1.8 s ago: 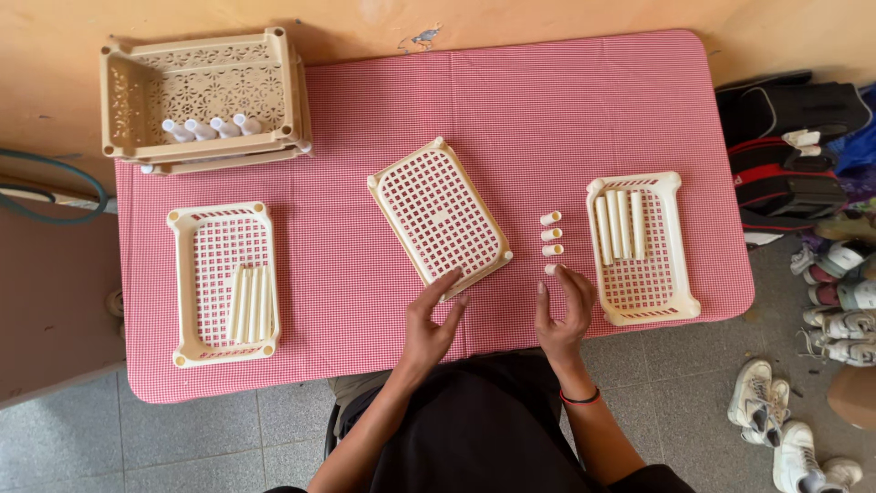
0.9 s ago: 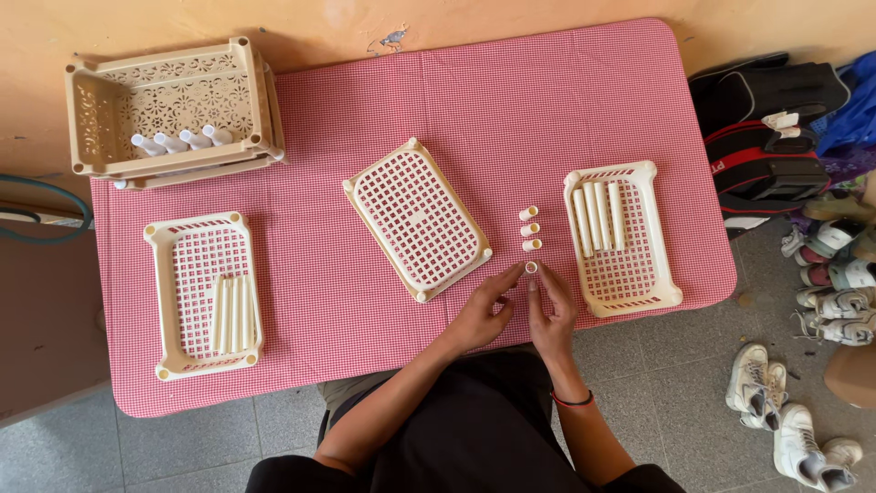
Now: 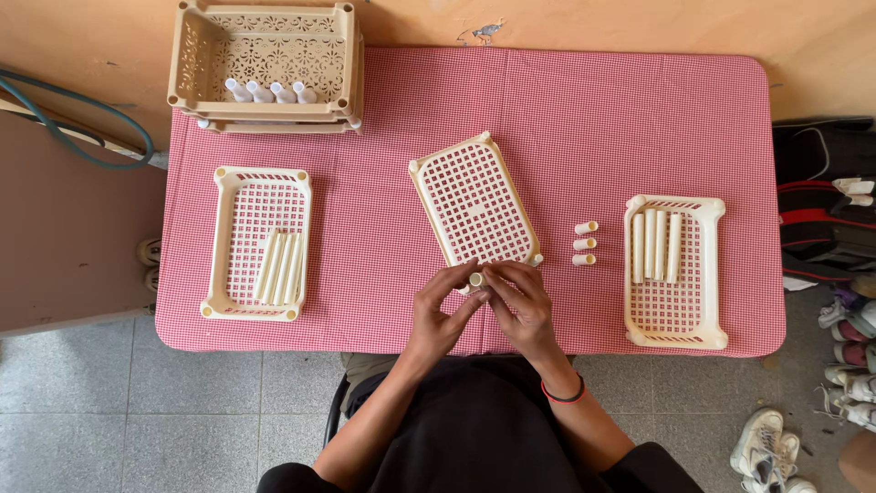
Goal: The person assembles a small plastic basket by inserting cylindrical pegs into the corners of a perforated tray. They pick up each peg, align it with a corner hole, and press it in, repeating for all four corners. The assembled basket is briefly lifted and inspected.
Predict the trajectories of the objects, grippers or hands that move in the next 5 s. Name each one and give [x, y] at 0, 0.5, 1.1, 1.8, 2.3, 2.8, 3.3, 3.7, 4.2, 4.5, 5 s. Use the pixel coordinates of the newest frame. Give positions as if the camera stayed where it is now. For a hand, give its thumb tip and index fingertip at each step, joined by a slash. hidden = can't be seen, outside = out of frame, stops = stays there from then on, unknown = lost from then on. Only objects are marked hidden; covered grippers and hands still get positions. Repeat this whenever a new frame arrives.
left hand: [487, 296]/[478, 261] [477, 293]/[477, 276] [479, 292]/[479, 276] [488, 297]/[490, 279] [484, 298]/[487, 277] [451, 292]/[459, 279] [461, 304]/[458, 280] [460, 300]/[457, 280] stops
right hand: [484, 290]/[484, 270] [490, 296]/[509, 256] [493, 293]/[513, 252] [477, 303]/[495, 262] [474, 301]/[487, 267] [474, 293]/[476, 273] [469, 296]/[470, 276] [465, 299]/[465, 280] stops

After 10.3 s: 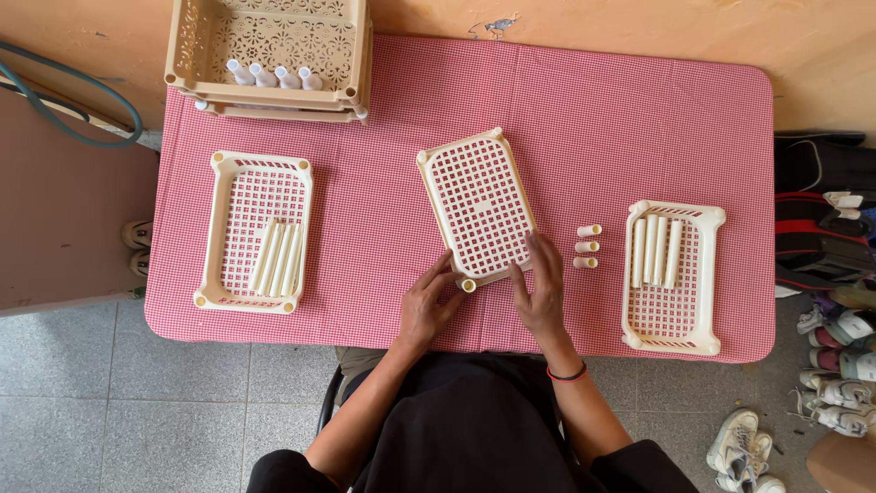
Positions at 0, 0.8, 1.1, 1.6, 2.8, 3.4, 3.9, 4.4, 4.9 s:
cream perforated plastic tray assembly: [482, 207] [487, 197] [484, 194] [488, 192] [466, 189] [474, 194] [490, 189] stops
short cream cylindrical peg: [467, 285] [436, 258] [437, 255] [440, 255] [405, 238] [400, 215] [415, 213] stops
left hand: [462, 293]/[458, 276] [435, 266]/[435, 239] [437, 265]/[435, 238] [469, 297]/[456, 296] [451, 278]/[420, 242] [428, 277]/[411, 232] [497, 286]/[505, 256] [564, 285]/[583, 241] [565, 290]/[575, 255]
right hand: [513, 267]/[527, 235] [499, 282]/[525, 243] [498, 277]/[526, 236] [533, 285]/[544, 262] [478, 283]/[496, 239] [464, 303]/[483, 249] [559, 280]/[563, 273] [582, 266]/[595, 250] [571, 273]/[583, 257]

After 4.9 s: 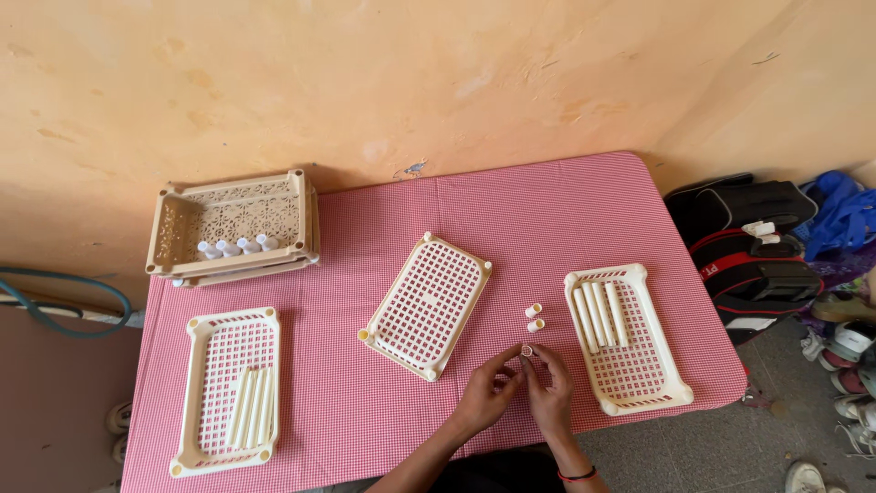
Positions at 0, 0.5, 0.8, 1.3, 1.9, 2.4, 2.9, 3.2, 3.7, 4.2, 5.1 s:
short cream cylindrical peg: [526, 351] [464, 363] [458, 370] [459, 364] [453, 368] [451, 371] [454, 371] [452, 375] [457, 383] [448, 392] [445, 383]
left hand: [520, 380]/[520, 345] [463, 373]/[460, 357] [446, 379]/[445, 366] [448, 375]/[447, 362] [447, 381]/[448, 365] [448, 382]/[449, 365] [440, 383]/[439, 369] [447, 388]/[442, 370] [454, 395]/[448, 375] [442, 399]/[438, 384] [432, 397]/[434, 381]
right hand: [525, 362]/[531, 345] [469, 374]/[469, 351] [460, 382]/[456, 359] [463, 376]/[460, 356] [447, 383]/[447, 355] [444, 385]/[443, 356] [454, 384]/[453, 354] [448, 387]/[446, 367] [447, 393]/[447, 373] [445, 395]/[442, 378] [438, 396]/[437, 368]

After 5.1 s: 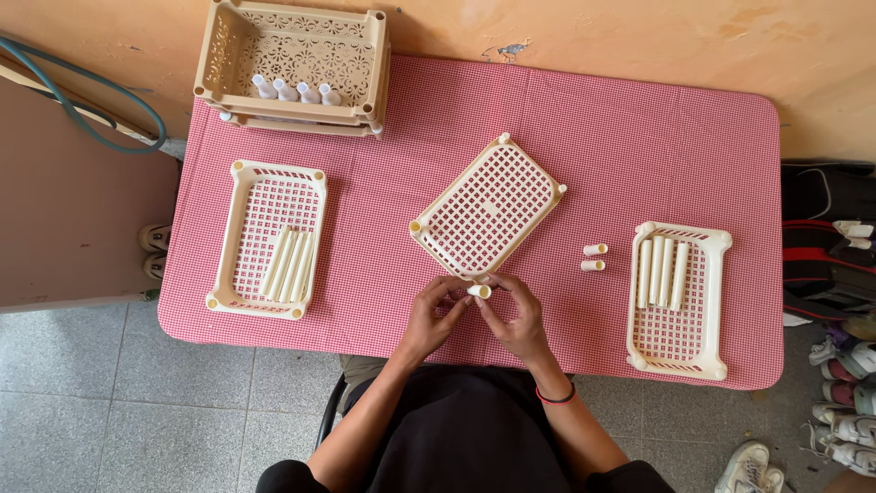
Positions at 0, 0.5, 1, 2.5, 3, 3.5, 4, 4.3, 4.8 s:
left hand: [467, 302]/[472, 286] [461, 305]/[470, 279] [463, 306]/[469, 279] [470, 293]/[463, 274] [470, 295]/[469, 265] [469, 294]/[466, 268] [469, 295]/[469, 266] [467, 294]/[468, 267] [466, 294]/[464, 278]

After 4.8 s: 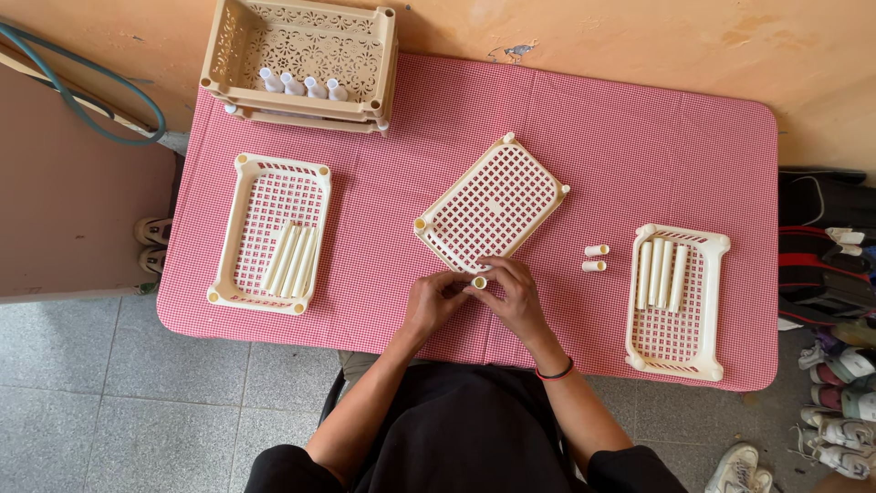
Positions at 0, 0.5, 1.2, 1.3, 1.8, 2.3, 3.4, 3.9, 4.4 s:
cream perforated plastic tray assembly: [494, 207] [495, 207] [495, 207] [495, 206] [495, 207] [496, 208] [480, 220] stops
short cream cylindrical peg: [420, 225] [420, 225] [420, 225] [420, 225] [420, 225] [420, 225] [403, 228] [413, 182] [434, 157]
short cream cylindrical peg: [479, 282] [479, 283] [480, 283] [480, 282] [480, 282] [481, 283] [453, 293] [420, 263] [407, 232]
left hand: [470, 292]/[468, 275] [470, 291]/[467, 277] [470, 291]/[467, 277] [471, 291]/[468, 278] [470, 292]/[469, 277] [477, 292]/[470, 277] [455, 305]/[443, 290] [421, 271]/[416, 261] [409, 240]/[407, 229]
right hand: [467, 294]/[479, 281] [469, 294]/[473, 275] [470, 293]/[474, 274] [470, 293]/[477, 275] [469, 298]/[478, 264] [469, 302]/[480, 274] [528, 226]/[548, 196] [525, 267]/[548, 236] [514, 293]/[538, 263]

